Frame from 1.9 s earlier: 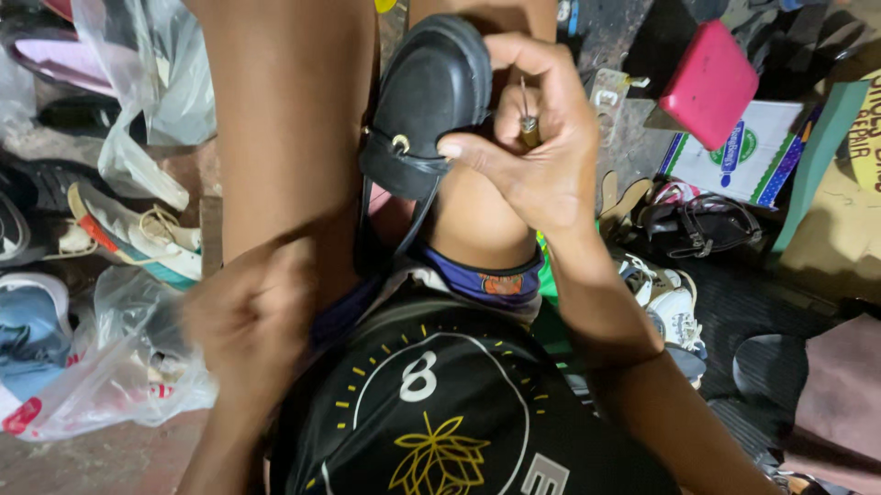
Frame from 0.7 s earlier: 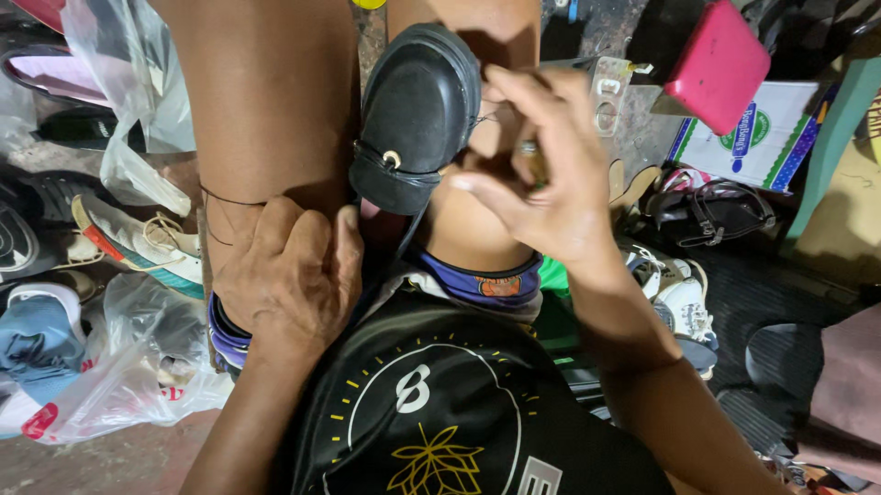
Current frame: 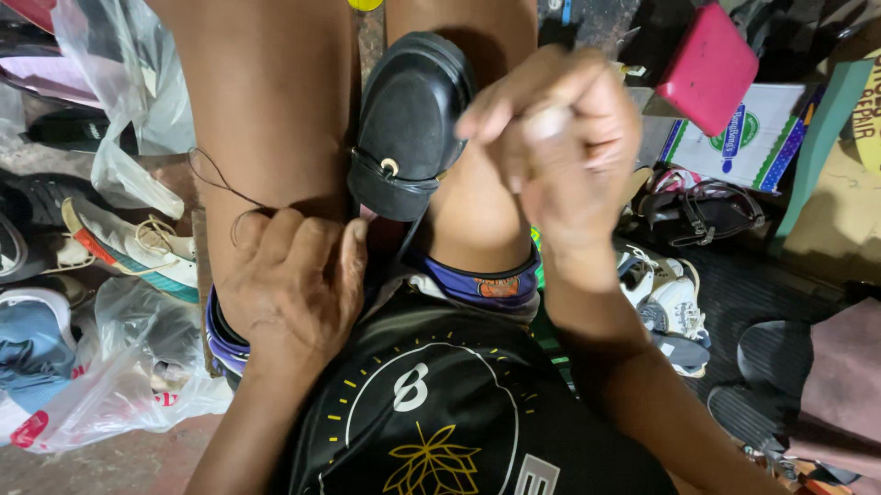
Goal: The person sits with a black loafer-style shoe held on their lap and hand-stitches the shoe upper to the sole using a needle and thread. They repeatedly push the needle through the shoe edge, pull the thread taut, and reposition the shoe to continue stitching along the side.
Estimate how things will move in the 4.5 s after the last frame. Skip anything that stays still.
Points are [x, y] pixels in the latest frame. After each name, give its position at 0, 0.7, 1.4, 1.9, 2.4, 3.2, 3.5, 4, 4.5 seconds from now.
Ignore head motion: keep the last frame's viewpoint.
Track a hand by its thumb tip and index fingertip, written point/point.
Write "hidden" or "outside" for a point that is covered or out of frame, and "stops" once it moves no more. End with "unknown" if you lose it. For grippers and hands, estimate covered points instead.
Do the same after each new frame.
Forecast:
black loafer shoe: [407, 140] [407, 140] [407, 140] [405, 131] [434, 197] [456, 204] [455, 205] [461, 204] [466, 199]
brass-handled stitching awl: [527, 114] [512, 49] [617, 99] [556, 129] [556, 138] [557, 197] [546, 207] [545, 200] [532, 188]
black stitching thread: [220, 183] [237, 174] [271, 192] [248, 194] [279, 193] stops
left hand: [352, 228]/[336, 241] [338, 231]/[317, 250] [262, 267]/[242, 241] [449, 206]/[370, 97] [417, 245]/[408, 140] [452, 287]/[448, 162] [461, 283]/[453, 164] [469, 294]/[456, 173] [474, 278]/[459, 166]
right hand: [532, 110]/[536, 127] [463, 25]/[484, 72] [660, 47]/[607, 52] [547, 133]/[539, 101] [538, 156]/[522, 112] [575, 207]/[561, 188] [558, 214]/[543, 196] [567, 211]/[546, 194] [573, 204]/[543, 181]

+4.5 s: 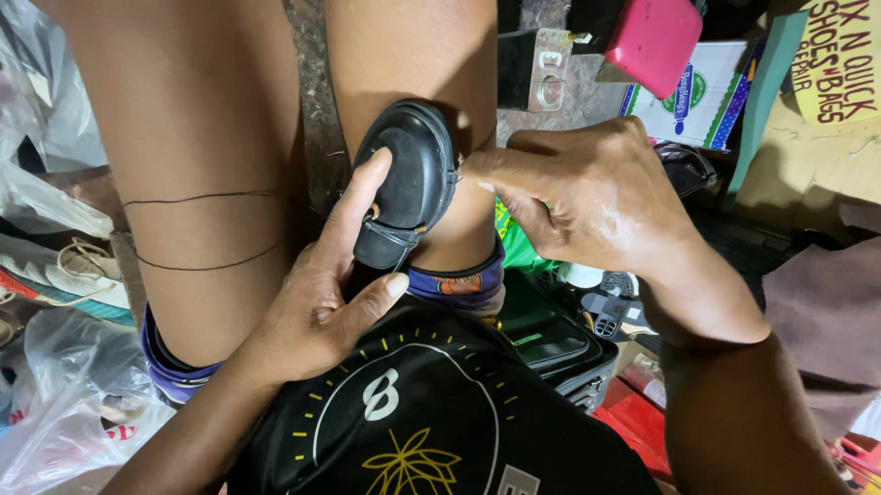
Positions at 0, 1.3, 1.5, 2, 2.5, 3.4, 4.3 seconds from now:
brass-handled stitching awl: [461, 175] [523, 181] [526, 184] [536, 192] [545, 204] [569, 200] [544, 190]
black stitching thread: [193, 197] [113, 243] [104, 263] hidden hidden hidden [494, 180]
left hand: [406, 280]/[378, 157] [294, 287]/[274, 277] [265, 341]/[248, 337] [331, 287]/[339, 285] [390, 265]/[409, 255] [404, 234]/[418, 232] [401, 240]/[403, 249]
right hand: [507, 189]/[471, 166] [496, 188]/[496, 180] [499, 191]/[497, 179] [500, 196]/[496, 179] [507, 211]/[504, 196] [525, 208]/[526, 194] [513, 203]/[515, 187]

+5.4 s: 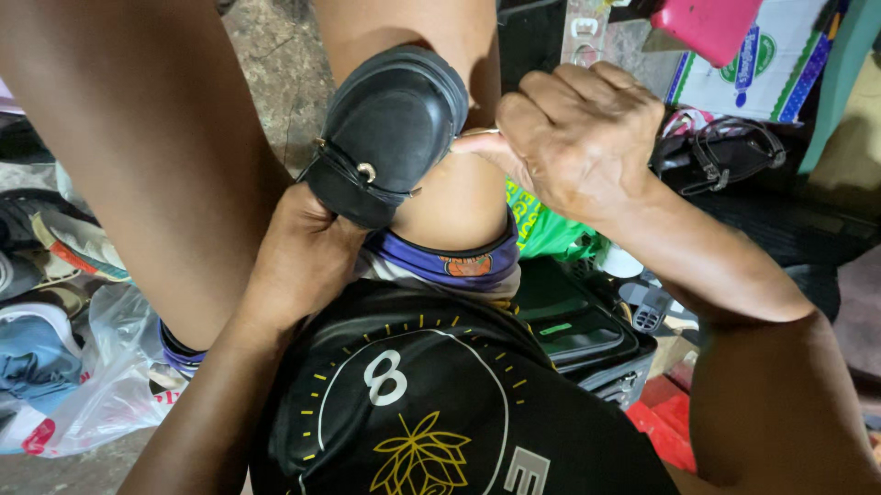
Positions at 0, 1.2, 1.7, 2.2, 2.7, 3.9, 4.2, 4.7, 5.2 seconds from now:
black loafer shoe: [383, 143] [370, 136] [369, 141] [357, 143] [359, 144] [395, 135] [394, 140] [404, 128] [427, 138]
brass-handled stitching awl: [487, 132] hidden [586, 172] [588, 130] hidden [484, 127] [490, 136] [490, 127] [515, 130]
black stitching thread: hidden hidden [526, 182] [486, 174] [472, 205] hidden hidden hidden [286, 213]
left hand: [381, 194]/[393, 199] [489, 180]/[499, 143] [478, 198]/[494, 74] [506, 226]/[502, 83] [510, 230]/[509, 89] [337, 225]/[321, 206] [289, 233]/[275, 253] [272, 209]/[267, 97] [249, 249]/[198, 272]
right hand: [465, 144]/[526, 135] [503, 246]/[537, 181] [523, 195]/[537, 189] [558, 110]/[562, 110] [778, 40]/[794, 33] [412, 167]/[439, 56] [417, 170]/[450, 61] [427, 162]/[457, 59] [446, 165]/[482, 57]

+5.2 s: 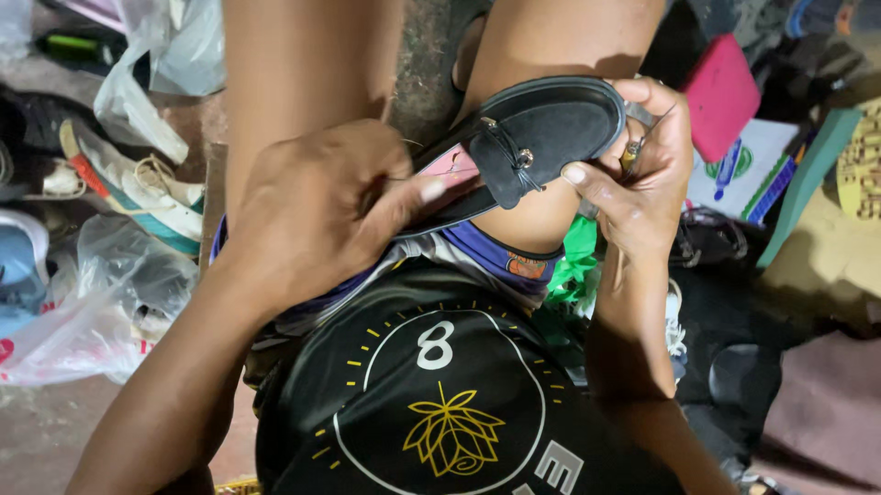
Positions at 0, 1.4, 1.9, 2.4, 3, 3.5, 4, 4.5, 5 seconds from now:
black loafer shoe: [526, 146] [481, 145] [481, 145] [481, 145] [481, 145] [481, 142] [464, 138] [474, 151] [480, 146]
brass-handled stitching awl: [632, 151] [615, 197] [615, 184] [691, 148] [609, 115] [689, 121] [637, 153] [591, 151] [588, 143]
black stitching thread: [452, 165] [298, 186] [322, 182] [358, 165] [317, 163] [365, 165] [372, 161] [335, 157] [348, 153]
left hand: [408, 187]/[357, 196] [437, 182]/[396, 210] [427, 186]/[404, 224] [463, 193]/[449, 191] [460, 197]/[428, 219] [482, 219]/[445, 122] [510, 149]/[481, 46] [480, 132]/[484, 61] [499, 164]/[500, 72]
right hand: [562, 167]/[621, 90] [560, 229]/[630, 101] [568, 175]/[589, 183] [654, 142]/[648, 151] [565, 83]/[576, 119] [728, 91]/[678, 102] [641, 170]/[645, 140] [602, 166]/[598, 134] [604, 164]/[596, 135]

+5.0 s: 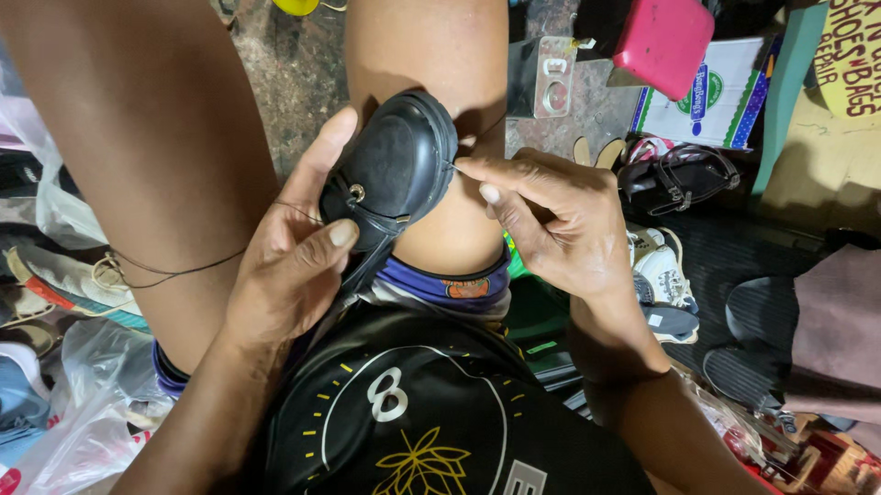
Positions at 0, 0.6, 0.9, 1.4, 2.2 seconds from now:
black loafer shoe: [387, 179] [392, 176] [403, 180] [397, 178] [405, 193]
brass-handled stitching awl: [463, 170] [468, 160] [475, 153] [458, 153] [512, 160]
black stitching thread: [186, 269] [197, 263] [212, 253] [200, 254] [175, 251]
left hand: [357, 231]/[353, 119] [377, 247]/[364, 122] [408, 267]/[385, 129] [402, 258]/[387, 129] outside
right hand: [488, 187]/[467, 161] [491, 177]/[471, 149] [521, 164]/[486, 146] [490, 144]/[487, 152] [477, 167]/[481, 157]

